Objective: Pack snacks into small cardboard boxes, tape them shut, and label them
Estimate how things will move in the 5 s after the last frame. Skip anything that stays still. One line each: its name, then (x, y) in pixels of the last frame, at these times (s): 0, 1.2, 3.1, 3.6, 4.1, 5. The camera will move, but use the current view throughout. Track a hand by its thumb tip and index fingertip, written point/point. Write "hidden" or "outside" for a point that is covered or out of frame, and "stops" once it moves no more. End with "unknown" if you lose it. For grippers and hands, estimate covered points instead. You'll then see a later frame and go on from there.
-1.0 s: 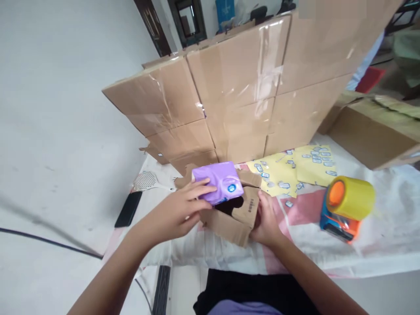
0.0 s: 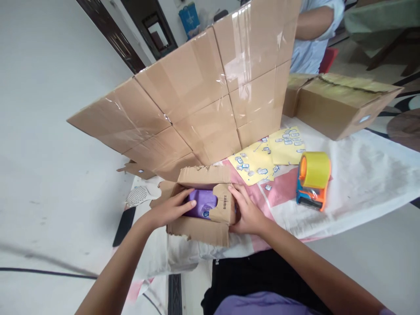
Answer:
small cardboard box: (200, 208) (211, 206) (206, 206) stops
blue and orange tape dispenser with yellow roll: (314, 180) (314, 180) (305, 188) (338, 250) (350, 247) (310, 169)
strip of clear tape: hidden hidden (302, 244) (249, 244) (203, 244) (224, 213)
left hand: (196, 208)/(197, 191) (190, 211)/(194, 193) (296, 244)/(297, 257) (291, 273)/(298, 277) (190, 234)/(191, 232) (207, 222)/(208, 210)
right hand: (226, 225)/(227, 186) (260, 178)/(258, 167) (347, 162)/(319, 169) (415, 212)/(356, 261) outside/(365, 239) (250, 199)/(247, 192)

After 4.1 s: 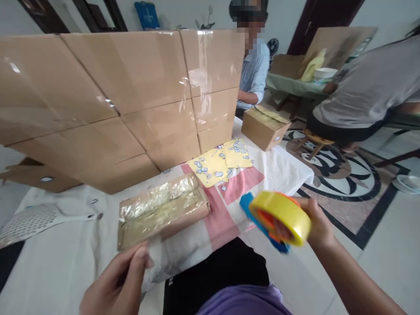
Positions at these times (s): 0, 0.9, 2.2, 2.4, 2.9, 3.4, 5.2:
blue and orange tape dispenser with yellow roll: (277, 220) (254, 169) stops
strip of clear tape: (157, 258) (185, 213) (169, 200) hidden hidden hidden hidden
left hand: (141, 249)/(140, 248) (166, 226)/(167, 214) (184, 232)/(176, 211) (186, 247)/(180, 233) (192, 245)/(195, 255) (193, 244)/(196, 253) unknown
right hand: (308, 197)/(284, 212) (212, 193)/(209, 188) (181, 169)/(185, 157) (222, 152)/(222, 152) (217, 175)/(217, 176) (223, 175)/(222, 176) (208, 190)/(209, 187)

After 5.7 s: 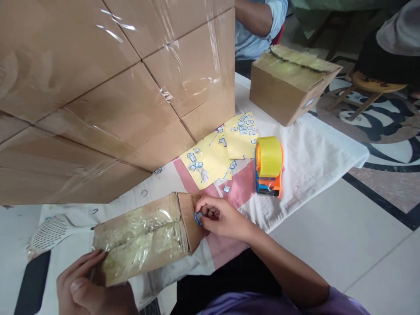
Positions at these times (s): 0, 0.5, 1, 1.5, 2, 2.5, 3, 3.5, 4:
small blue and white label sticker: hidden hidden hidden hidden hidden (206, 185) (203, 237) (199, 225) (199, 218)
left hand: (88, 280)/(102, 241) (80, 282)/(107, 253) (78, 282)/(105, 253) (77, 283)/(105, 256) (80, 277)/(106, 254) (79, 278)/(106, 255) (80, 279)/(105, 252) stops
right hand: (202, 223)/(197, 215) (203, 224)/(199, 219) (202, 219)/(201, 222) (211, 225)/(212, 226) (213, 173)/(209, 174) (208, 185)/(205, 181) (207, 237)/(208, 239) (203, 223)/(202, 227) (200, 217)/(200, 215)

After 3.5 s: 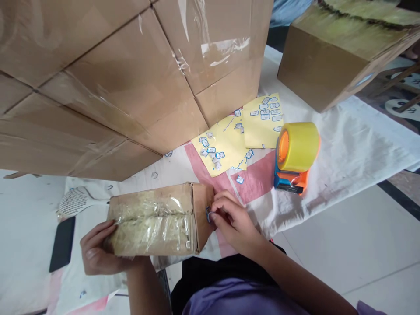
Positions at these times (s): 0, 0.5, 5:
small cardboard box: (159, 220) (158, 216) (136, 184)
left hand: (92, 251)/(119, 228) (93, 252)/(118, 227) (65, 178)/(64, 179)
right hand: (213, 213)/(213, 217) (210, 206)/(210, 204) unknown

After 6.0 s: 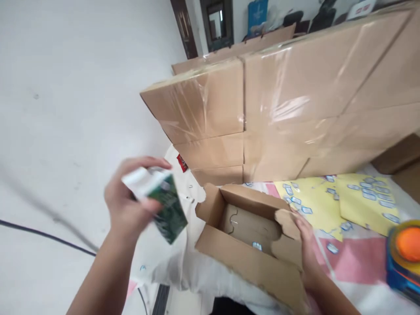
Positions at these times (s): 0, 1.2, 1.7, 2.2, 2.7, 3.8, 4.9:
small cardboard box: hidden (247, 276) (248, 263) (264, 249) (270, 257) (267, 257) (258, 249)
blue and orange tape dispenser with yellow roll: (404, 258) (404, 258) (404, 258) (404, 258) (404, 258) (414, 259) (368, 259)
green and white carton: (159, 201) (259, 251) (265, 256) (265, 256) hidden hidden hidden
left hand: (160, 197)/(164, 165) (249, 258)/(254, 239) (203, 218)/(202, 205) (213, 245)/(215, 239) (236, 254)/(240, 237) (264, 268)/(265, 245) (367, 293)/(357, 281)

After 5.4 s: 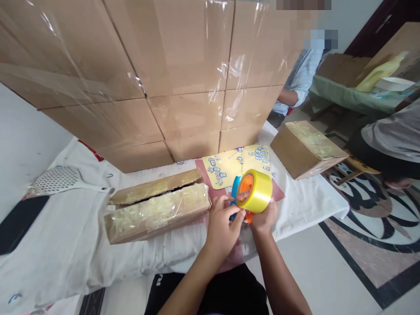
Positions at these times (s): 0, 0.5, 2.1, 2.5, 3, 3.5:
blue and orange tape dispenser with yellow roll: (247, 196) (247, 195) hidden (270, 197) (241, 229) (241, 229)
strip of clear tape: hidden (242, 226) (172, 253) (154, 222) (169, 250) (147, 224)
left hand: (243, 211)/(246, 214) (240, 233)/(241, 244) (157, 248)/(165, 241) (143, 226)/(141, 217) (161, 247)/(171, 234) (126, 229)/(119, 211)

